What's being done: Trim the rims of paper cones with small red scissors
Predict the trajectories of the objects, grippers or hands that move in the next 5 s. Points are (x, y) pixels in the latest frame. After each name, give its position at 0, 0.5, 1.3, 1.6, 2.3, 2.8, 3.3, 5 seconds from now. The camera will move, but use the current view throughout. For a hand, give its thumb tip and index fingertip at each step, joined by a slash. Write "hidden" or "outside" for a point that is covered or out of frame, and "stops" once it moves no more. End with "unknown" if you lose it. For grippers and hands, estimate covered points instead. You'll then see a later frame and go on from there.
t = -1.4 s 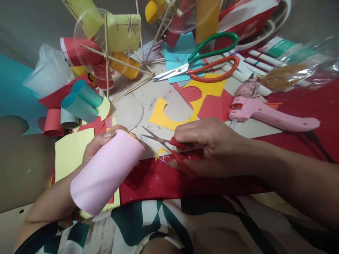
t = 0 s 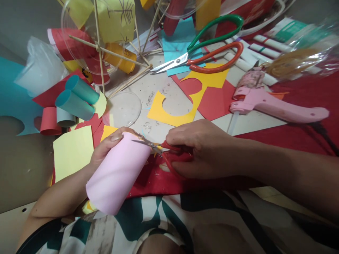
pink paper tube with yellow base: (118, 173) (123, 174) (118, 174) (123, 158) (147, 158) (147, 158) (143, 138) (137, 127)
small red scissors: (161, 150) (161, 150) (161, 150) (168, 133) (170, 149) hidden hidden hidden
left hand: (123, 134)/(135, 139) (129, 140)/(140, 140) (124, 140)/(138, 141) (130, 127)/(144, 138) (123, 133)/(130, 125) (145, 166)/(136, 120) (150, 151)/(132, 155) (143, 139)/(130, 141)
right hand: (171, 160)/(185, 158) (170, 160)/(185, 158) (167, 154)/(193, 155) (161, 138)/(196, 140) (153, 144)/(173, 144) (179, 112)/(175, 128) unknown

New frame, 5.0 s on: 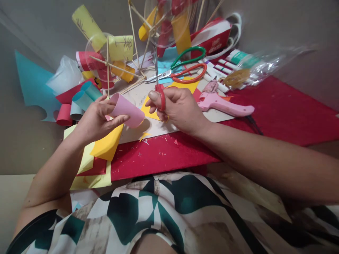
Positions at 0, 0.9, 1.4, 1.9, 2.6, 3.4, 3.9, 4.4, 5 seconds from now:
pink paper tube with yellow base: (126, 111) (122, 118) (122, 118) (122, 118) (94, 109) (100, 113) (97, 113) (108, 122) (108, 121)
small red scissors: (158, 86) (140, 116) (144, 103) (146, 99) (144, 114) (138, 125) stops
left hand: (129, 119)/(121, 123) (129, 111)/(125, 117) (99, 126)/(97, 141) (121, 132)/(119, 111) (80, 103)/(83, 106) (91, 113)/(92, 114) (94, 114)/(96, 117) (106, 122)/(115, 125) (111, 126)/(115, 131)
right hand: (148, 91)/(154, 111) (142, 121)/(143, 111) (144, 115)/(145, 107) (136, 111)/(145, 113) (147, 120)/(150, 112) (146, 127)/(150, 122) (106, 93)/(107, 76) (114, 98)/(114, 109) (120, 94)/(117, 109)

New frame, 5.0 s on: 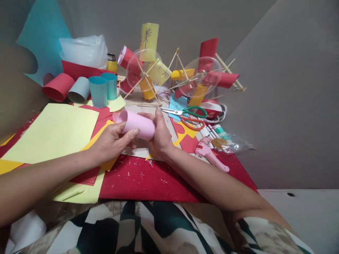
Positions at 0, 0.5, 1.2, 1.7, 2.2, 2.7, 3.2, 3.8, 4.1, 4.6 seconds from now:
pink paper tube with yellow base: (137, 125) (150, 114) (138, 121) (136, 123) (138, 125) (125, 106) (128, 109) (128, 113) (127, 116) (139, 150)
small red scissors: (160, 143) (160, 143) (160, 143) (160, 143) (160, 143) (160, 143) (160, 141) (161, 139) (166, 128) (172, 121)
left hand: (141, 132)/(138, 138) (135, 125)/(121, 90) (150, 149)/(142, 124) (151, 147)/(138, 122) (154, 150)/(144, 129) (140, 126)/(130, 108) (139, 130)/(133, 116) (141, 137)/(132, 112) (142, 141)/(137, 116) (151, 179)/(154, 135)
right hand: (161, 106)/(138, 115) (165, 107)/(146, 112) (158, 112)/(129, 119) (167, 108)/(136, 117) (167, 107)/(134, 110) (161, 136)/(161, 132) (165, 142)/(166, 143) (168, 140)/(168, 142) (173, 134)/(167, 136) (171, 132)/(173, 130)

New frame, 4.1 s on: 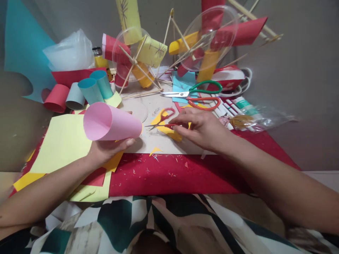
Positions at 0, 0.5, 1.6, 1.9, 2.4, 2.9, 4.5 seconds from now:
pink paper tube with yellow base: (112, 122) (120, 161) (129, 154) (120, 171) (132, 168) (134, 167) hidden
small red scissors: (162, 123) (158, 118) (147, 146) (172, 137) (164, 153) (162, 156) (161, 159)
left hand: (136, 142)/(128, 116) (147, 183)/(141, 139) (144, 187)/(149, 145) (140, 183)/(143, 141) (136, 153)/(144, 139) (143, 151)/(139, 142) unknown
right hand: (173, 126)/(168, 128) (167, 127)/(170, 123) (150, 164)/(149, 163) (165, 152)/(179, 159) (167, 169)/(185, 165) (170, 169)/(177, 169) (170, 170)/(180, 168)

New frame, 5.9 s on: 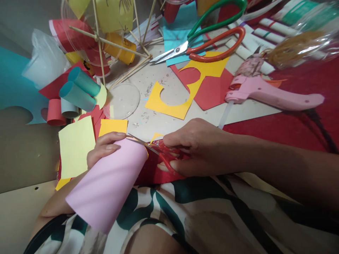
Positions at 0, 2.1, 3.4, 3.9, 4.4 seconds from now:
pink paper tube with yellow base: hidden (92, 145) (99, 149) (100, 149) (102, 151)
small red scissors: (157, 149) (155, 142) (155, 145) (153, 147) (152, 147)
right hand: (168, 161)/(184, 157) (152, 161)/(173, 160) (146, 162)/(172, 161) (139, 164)/(170, 160) (139, 163)/(173, 160)

